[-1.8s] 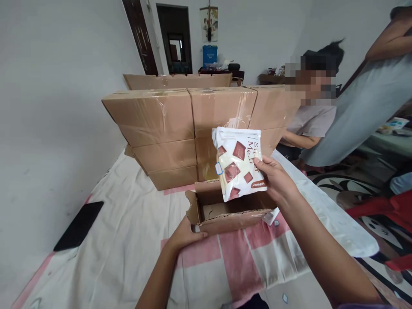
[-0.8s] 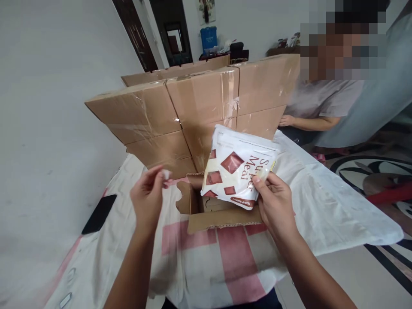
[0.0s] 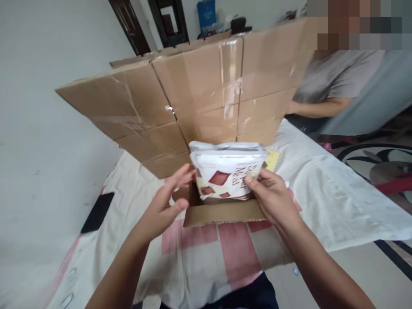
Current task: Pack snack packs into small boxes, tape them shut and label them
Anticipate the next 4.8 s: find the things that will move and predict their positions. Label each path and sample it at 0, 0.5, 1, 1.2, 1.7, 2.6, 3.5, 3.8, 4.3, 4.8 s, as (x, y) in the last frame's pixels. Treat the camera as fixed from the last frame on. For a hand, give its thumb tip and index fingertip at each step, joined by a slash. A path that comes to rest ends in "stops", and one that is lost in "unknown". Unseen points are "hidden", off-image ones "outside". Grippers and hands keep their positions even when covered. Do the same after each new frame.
white and brown Super Meal snack packs: (227, 172) (218, 192) (229, 190) (226, 186) (220, 187) (207, 182) (207, 182) hidden hidden hidden
small taped cardboard box: (219, 210) (227, 202) (215, 195) (215, 189) (212, 197) (206, 192) (210, 189) (214, 187) (215, 189) (205, 182)
left hand: (187, 193)/(186, 174) (197, 192)/(200, 182) (225, 193)/(216, 190) (223, 200)/(219, 185) (219, 206)/(218, 188) unknown
right hand: (244, 177)/(242, 180) (251, 181)/(247, 177) (259, 185)/(256, 173) (264, 193)/(242, 185) (263, 190)/(238, 185) (247, 193)/(239, 190) (243, 186)/(241, 186) (242, 183)/(243, 170) (288, 172)/(287, 171) (283, 172)/(277, 174)

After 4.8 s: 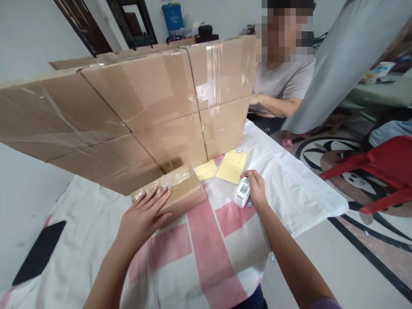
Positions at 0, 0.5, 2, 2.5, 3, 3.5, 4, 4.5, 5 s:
small taped cardboard box: (173, 194) (175, 198) (170, 203) (170, 203) (170, 203) (170, 203) (173, 202) stops
strip of clear tape: hidden hidden hidden (238, 204) (227, 218) (200, 233) (169, 208) (168, 193) (168, 192)
left hand: (169, 214)/(169, 192) (174, 219)/(175, 197) (241, 200)/(235, 209) (241, 203)/(235, 210) (228, 215)/(227, 220) (196, 234)/(200, 239) (161, 208)/(163, 189) (174, 218)/(174, 197) (183, 210)/(181, 197)
right hand: (248, 173)/(243, 176) (250, 172)/(243, 175) (258, 170)/(245, 175) (257, 170)/(244, 175) (267, 179)/(260, 179) (202, 231)/(201, 237) (181, 207)/(181, 212) (176, 188)/(177, 189) (180, 186)/(182, 178)

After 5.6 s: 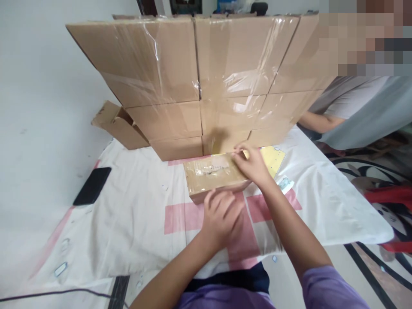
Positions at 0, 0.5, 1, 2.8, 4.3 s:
small taped cardboard box: (216, 174) (217, 172) (217, 172) hidden (224, 195)
small blue-edged white label: (278, 147) (278, 147) (277, 146) (262, 162) (233, 221)
left hand: (236, 207)/(241, 200) (163, 191)/(162, 185) (165, 192)/(162, 193) unknown
right hand: (238, 152)/(245, 152) (287, 152)/(289, 153) (280, 150)/(279, 148) (262, 161)/(264, 158) (234, 221)/(237, 222)

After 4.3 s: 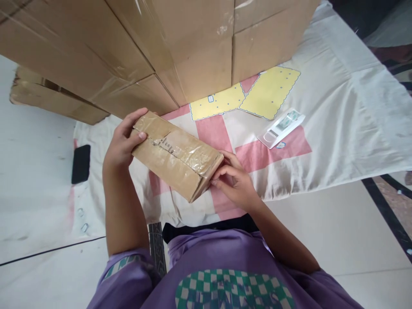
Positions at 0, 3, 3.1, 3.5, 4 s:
small taped cardboard box: (177, 155) (289, 32) (289, 32) hidden hidden
small cardboard box with printed flaps: (51, 97) (51, 97) (51, 97) (50, 86) (60, 88)
purple pack: (91, 84) (91, 84) (91, 84) (91, 84) (75, 84)
left hand: (150, 135)/(146, 111) (210, 91)/(214, 91) (125, 115)/(122, 114) (68, 106)/(66, 104) (62, 110)/(64, 105)

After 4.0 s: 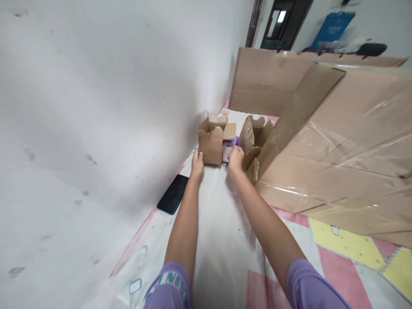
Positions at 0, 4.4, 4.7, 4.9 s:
small cardboard box with printed flaps: (214, 141) outside outside outside
purple pack: (230, 149) outside stops
left hand: (202, 151)/(202, 147) (310, 270)/(299, 252) outside outside

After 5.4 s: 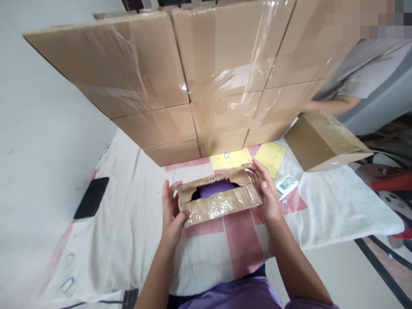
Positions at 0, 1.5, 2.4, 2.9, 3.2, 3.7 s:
left hand: (186, 206)/(175, 182) (280, 189)/(281, 190) (279, 195)/(276, 200) (279, 193)/(273, 199) stops
right hand: (262, 181)/(253, 162) (287, 190)/(295, 175) stops

